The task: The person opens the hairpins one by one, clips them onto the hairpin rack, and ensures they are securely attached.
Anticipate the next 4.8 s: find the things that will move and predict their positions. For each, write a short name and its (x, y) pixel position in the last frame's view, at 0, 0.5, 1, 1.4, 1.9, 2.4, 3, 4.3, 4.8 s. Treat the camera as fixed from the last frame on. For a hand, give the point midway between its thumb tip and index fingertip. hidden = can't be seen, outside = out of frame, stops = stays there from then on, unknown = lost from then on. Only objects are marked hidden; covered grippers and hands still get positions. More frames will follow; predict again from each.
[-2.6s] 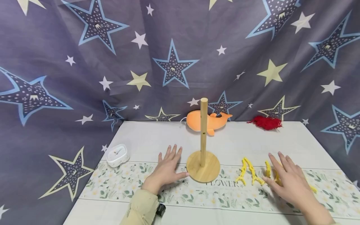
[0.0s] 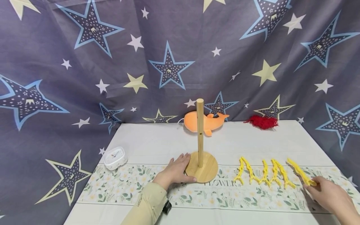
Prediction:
yellow hairpin: (300, 172) (292, 162) (275, 156) (263, 156) (245, 154) (232, 155) (221, 157) (202, 156) (203, 157)
right hand: (306, 188) (300, 170) (281, 163) (267, 161) (251, 157) (238, 157) (227, 158) (210, 155) (210, 155)

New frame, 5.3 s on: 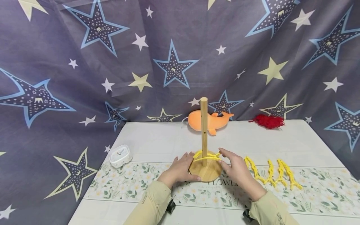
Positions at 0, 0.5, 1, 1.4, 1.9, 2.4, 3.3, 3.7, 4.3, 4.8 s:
yellow hairpin: (290, 173) (290, 173) (290, 173) (290, 173) (290, 173) (289, 172) (285, 158) (267, 157) (244, 157) (229, 152)
right hand: (215, 154) (235, 158) (266, 165) (282, 171) (289, 188) (289, 189) (292, 167) (274, 164) (251, 159) (236, 155)

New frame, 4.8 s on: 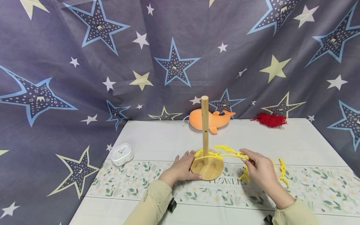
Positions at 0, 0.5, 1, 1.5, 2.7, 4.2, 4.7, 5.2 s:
yellow hairpin: (231, 151) (219, 151) (211, 150) (208, 152) stops
right hand: (237, 154) (225, 153) (218, 151) (215, 152) (257, 159) (280, 181) (281, 186) (282, 185)

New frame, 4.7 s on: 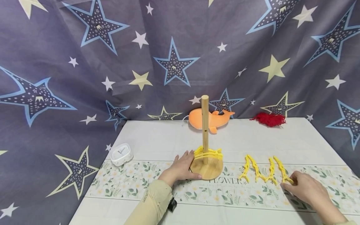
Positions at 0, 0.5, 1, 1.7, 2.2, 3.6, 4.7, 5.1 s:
yellow hairpin: (281, 168) (282, 168) (283, 161) (269, 150) (252, 148) (220, 148) (210, 148) (208, 149)
right hand: (280, 185) (282, 184) (286, 173) (274, 159) (259, 153) (228, 148) (217, 148) (216, 148)

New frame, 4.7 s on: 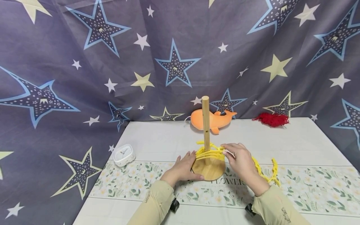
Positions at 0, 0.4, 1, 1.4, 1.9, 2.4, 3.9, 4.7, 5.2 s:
yellow hairpin: (275, 170) (275, 170) (275, 170) (275, 170) (275, 170) (275, 170) (274, 168) (263, 153) (256, 147)
right hand: (218, 148) (217, 148) (218, 148) (231, 147) (259, 154) (269, 167) (272, 179) (269, 161) (262, 153)

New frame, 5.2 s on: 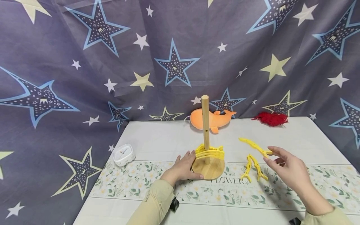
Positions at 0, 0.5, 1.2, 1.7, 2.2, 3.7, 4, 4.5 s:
yellow hairpin: (255, 146) (246, 142) (230, 146) (221, 144) (213, 143) (210, 146) stops
right hand: (261, 152) (254, 147) (238, 148) (227, 146) (220, 145) (221, 143) (233, 144) (247, 152)

